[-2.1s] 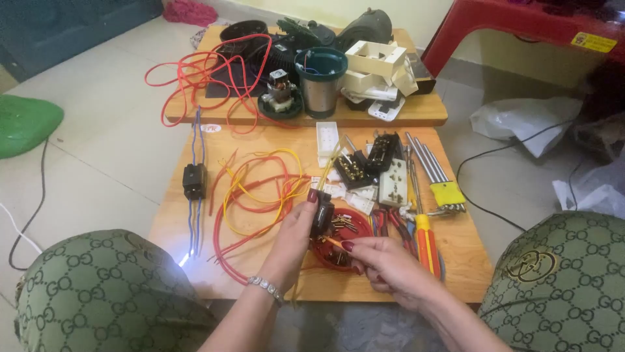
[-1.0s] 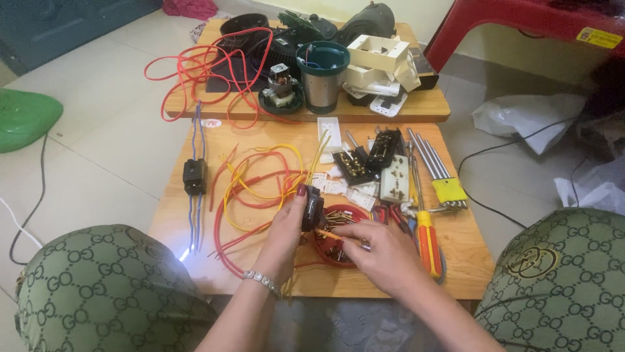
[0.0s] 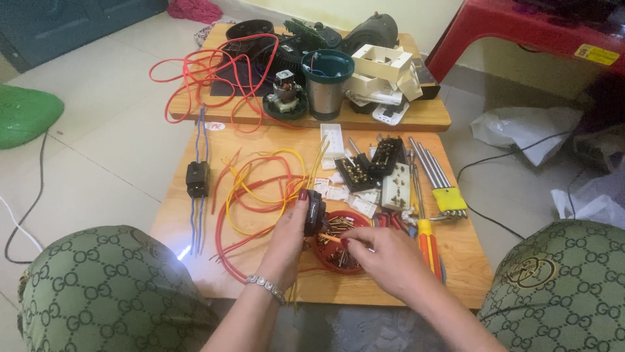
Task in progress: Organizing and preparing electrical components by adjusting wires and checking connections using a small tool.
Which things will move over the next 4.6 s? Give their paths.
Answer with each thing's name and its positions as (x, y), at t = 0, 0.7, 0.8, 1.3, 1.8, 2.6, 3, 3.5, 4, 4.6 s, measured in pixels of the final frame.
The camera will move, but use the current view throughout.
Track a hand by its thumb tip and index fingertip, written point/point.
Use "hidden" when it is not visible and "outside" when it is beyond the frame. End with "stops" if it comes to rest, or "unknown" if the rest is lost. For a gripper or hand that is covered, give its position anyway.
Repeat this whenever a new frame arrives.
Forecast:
black socket block with yellow wires: (313, 213) (315, 213) (316, 212) (317, 213) (317, 212) (318, 212) (296, 197) (281, 195) (293, 205) (296, 209)
small orange tester screwdriver: (342, 242) (348, 239) (347, 240) (350, 241) (348, 239) (349, 240) (342, 236) (357, 238) (374, 234) (394, 218)
short yellow wire: hidden hidden hidden hidden hidden hidden (314, 260) (337, 246) (365, 251) (380, 229)
short yellow wire: (295, 276) (297, 276) (297, 276) (298, 276) (299, 275) (301, 275) (319, 264) (307, 253) (314, 264) (315, 268)
left hand: (302, 193)/(322, 212) (303, 195)/(322, 215) (303, 194)/(321, 213) (307, 191)/(326, 210) (304, 196)/(324, 211) (306, 191)/(324, 210) (275, 185)/(299, 183) (260, 184)/(286, 185) (269, 192)/(301, 197) (273, 195)/(304, 202)
right hand: (351, 242)/(341, 242) (351, 245)/(341, 237) (350, 250)/(341, 236) (351, 249)/(343, 239) (348, 249)/(340, 239) (350, 247)/(349, 243) (324, 249)/(321, 254) (343, 259)/(341, 263) (360, 251)/(361, 253) (376, 234)/(382, 237)

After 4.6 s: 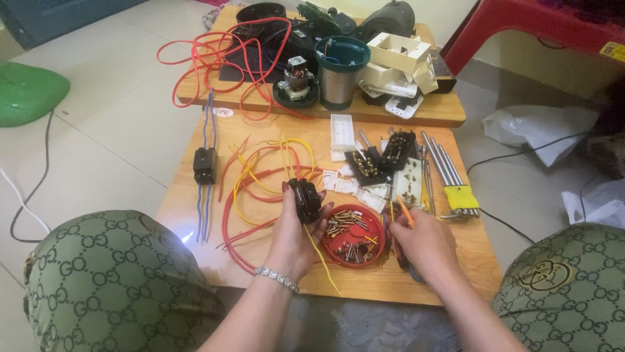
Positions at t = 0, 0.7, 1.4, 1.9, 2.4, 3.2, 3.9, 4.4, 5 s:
black socket block with yellow wires: (306, 200) (309, 196) (320, 200) (323, 201) (327, 203) (325, 202) (329, 203) stops
small orange tester screwdriver: (406, 214) (355, 226) (359, 227) (351, 231) (352, 234) (354, 235) (353, 240) stops
short yellow wire: (393, 225) (389, 213) stops
short yellow wire: (323, 261) (314, 261) (310, 266) (304, 267) hidden hidden hidden hidden hidden
left hand: (284, 186)/(314, 194) (292, 180)/(313, 188) (310, 181)/(328, 190) (315, 180)/(331, 197) (318, 185)/(333, 205) (318, 184)/(334, 199) (323, 185)/(337, 203) stops
right hand: (387, 230)/(392, 232) (364, 242)/(356, 223) (365, 240)/(356, 225) (359, 238)/(354, 245) (366, 228)/(366, 258) (359, 243)/(355, 238) (360, 237)/(350, 247) (356, 231)/(360, 262) (356, 237)/(347, 236)

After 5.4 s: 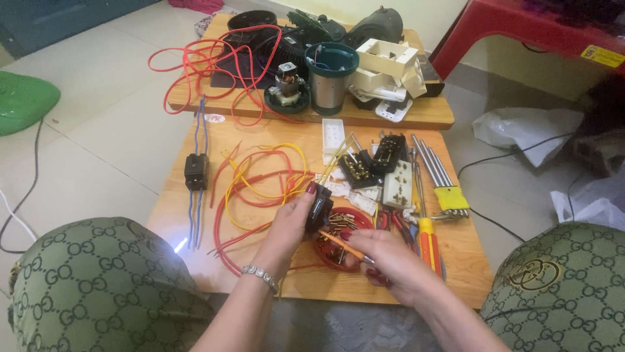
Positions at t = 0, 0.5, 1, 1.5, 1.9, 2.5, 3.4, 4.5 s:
small orange tester screwdriver: (347, 247) (337, 241) (337, 237) (335, 238) (338, 239) (337, 243) (337, 239) (340, 247)
right hand: (345, 242)/(341, 246) (338, 245)/(334, 251) (343, 242)/(334, 238) (342, 242)/(336, 240) (342, 246)/(327, 235) (343, 245)/(337, 245) (344, 245)/(329, 222) (340, 243)/(342, 245)

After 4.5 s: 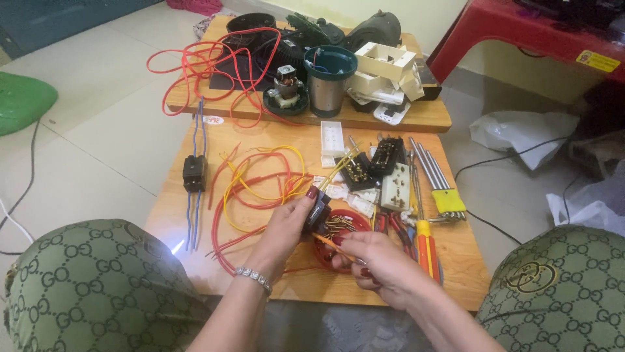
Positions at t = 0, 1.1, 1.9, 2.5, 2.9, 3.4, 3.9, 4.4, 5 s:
black socket block with yellow wires: (316, 211) (296, 196) (307, 198) (305, 203) (305, 206) (307, 204) (318, 204) (314, 202) (312, 204)
small orange tester screwdriver: (339, 249) (323, 226) (336, 244) (319, 234) (327, 239) (334, 233) (347, 225) (348, 225) (340, 229)
short yellow wire: hidden (301, 264) (287, 267) hidden hidden hidden hidden hidden hidden
left hand: (313, 195)/(325, 212) (278, 181)/(306, 182) (289, 176)/(319, 195) (290, 183)/(306, 209) (293, 185)/(302, 217) (292, 185)/(312, 197) (311, 189)/(317, 193) (317, 192)/(310, 186) (314, 191)/(311, 199)
right hand: (338, 245)/(341, 247) (335, 229)/(326, 228) (335, 237)/(318, 244) (326, 236)/(316, 234) (325, 245)/(316, 233) (340, 240)/(326, 227) (359, 235)/(345, 222) (357, 235)/(347, 222) (354, 238)/(343, 223)

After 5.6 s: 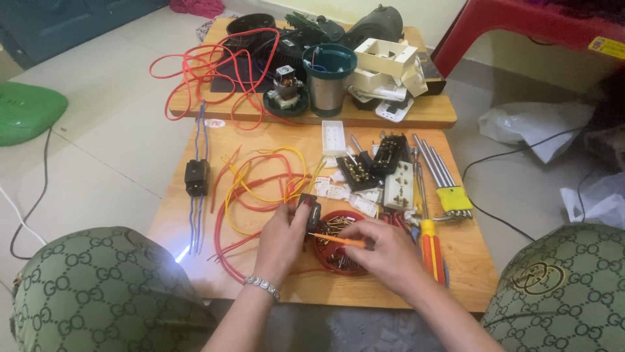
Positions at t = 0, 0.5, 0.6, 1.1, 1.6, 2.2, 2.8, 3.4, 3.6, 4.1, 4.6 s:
right hand: (343, 250)/(338, 239) (355, 247)/(341, 230) (350, 248)/(343, 224) (351, 238)/(343, 229) (350, 244)/(345, 251) (347, 245)/(348, 265) (347, 243)/(345, 261) (347, 247)/(348, 266) (344, 255)/(343, 248) stops

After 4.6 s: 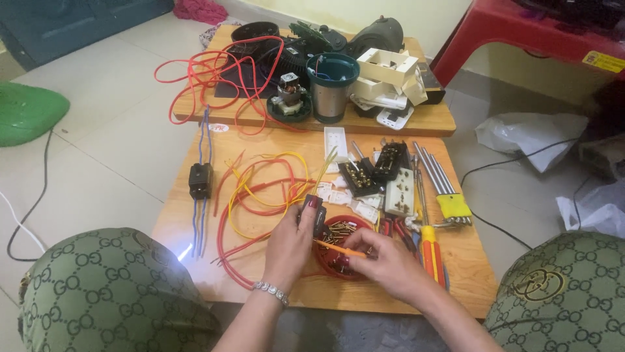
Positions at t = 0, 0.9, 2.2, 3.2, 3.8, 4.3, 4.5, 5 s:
black socket block with yellow wires: (314, 215) (318, 216) (280, 207) (314, 212) (314, 226) (308, 193) (293, 196) (284, 197)
small orange tester screwdriver: (344, 251) (339, 251) (324, 257) (415, 212) (400, 223) (382, 245) (365, 235) (345, 233)
short yellow wire: hidden hidden (308, 271) (399, 213) hidden hidden hidden hidden
left hand: (312, 203)/(310, 209) (315, 202)/(314, 222) (256, 196)/(284, 201) (311, 194)/(311, 206) (292, 189)/(318, 217) (290, 188)/(311, 182) (272, 193)/(307, 189) (264, 191)/(292, 193)
right hand: (347, 259)/(346, 255) (344, 255)/(336, 255) (311, 277)/(311, 275) (396, 221)/(392, 212) (372, 231)/(365, 232) (352, 241)/(345, 220) (330, 248)/(329, 223) (338, 251)/(331, 231)

